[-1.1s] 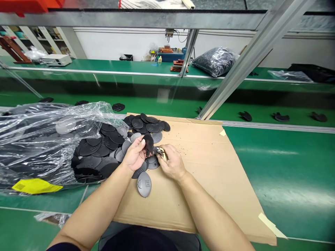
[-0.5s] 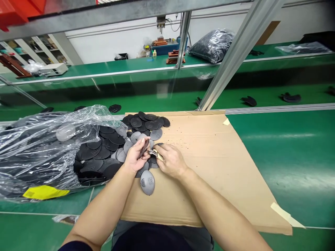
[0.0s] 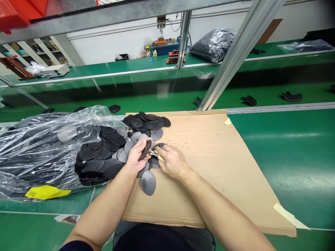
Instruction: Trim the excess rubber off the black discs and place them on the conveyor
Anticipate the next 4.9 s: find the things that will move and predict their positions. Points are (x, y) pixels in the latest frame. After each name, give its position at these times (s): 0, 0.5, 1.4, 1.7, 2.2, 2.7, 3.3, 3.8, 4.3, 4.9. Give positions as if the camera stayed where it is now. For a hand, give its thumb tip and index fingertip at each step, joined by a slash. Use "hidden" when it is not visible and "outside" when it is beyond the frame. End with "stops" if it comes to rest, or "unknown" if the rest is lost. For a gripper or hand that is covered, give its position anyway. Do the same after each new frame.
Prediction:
stack of black rubber discs: (146, 149) (147, 149) (148, 139) (147, 137) (157, 148) (154, 146) (157, 149) (154, 144) (156, 145) (157, 137)
yellow-handled cutters: (155, 154) (156, 155) (161, 152) (177, 141) (173, 145) (170, 146) (170, 147) (169, 151) (168, 152) (179, 144)
left hand: (149, 140)/(150, 139) (149, 140)/(151, 140) (144, 138)/(141, 138) (149, 142)/(145, 138) (159, 149)/(159, 142) (157, 146)/(157, 143) (159, 150)/(159, 145) (155, 143)/(150, 136) (156, 144)/(155, 139) (157, 136)/(151, 130)
right hand: (161, 158)/(154, 150) (162, 158)/(157, 154) (164, 155)/(158, 152) (170, 146)/(169, 141) (166, 147)/(165, 145) (161, 148)/(164, 148) (159, 150)/(162, 149) (160, 152)/(159, 144) (161, 151)/(158, 148) (170, 142)/(169, 139)

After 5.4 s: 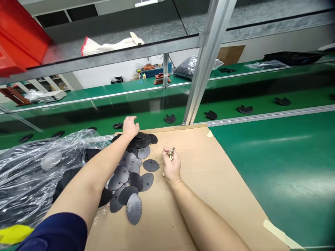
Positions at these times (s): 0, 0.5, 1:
curved black rubber piece: (170, 119) (175, 118) (149, 136)
left hand: (137, 123)/(136, 117) (171, 121)/(166, 116) (148, 127)/(146, 126)

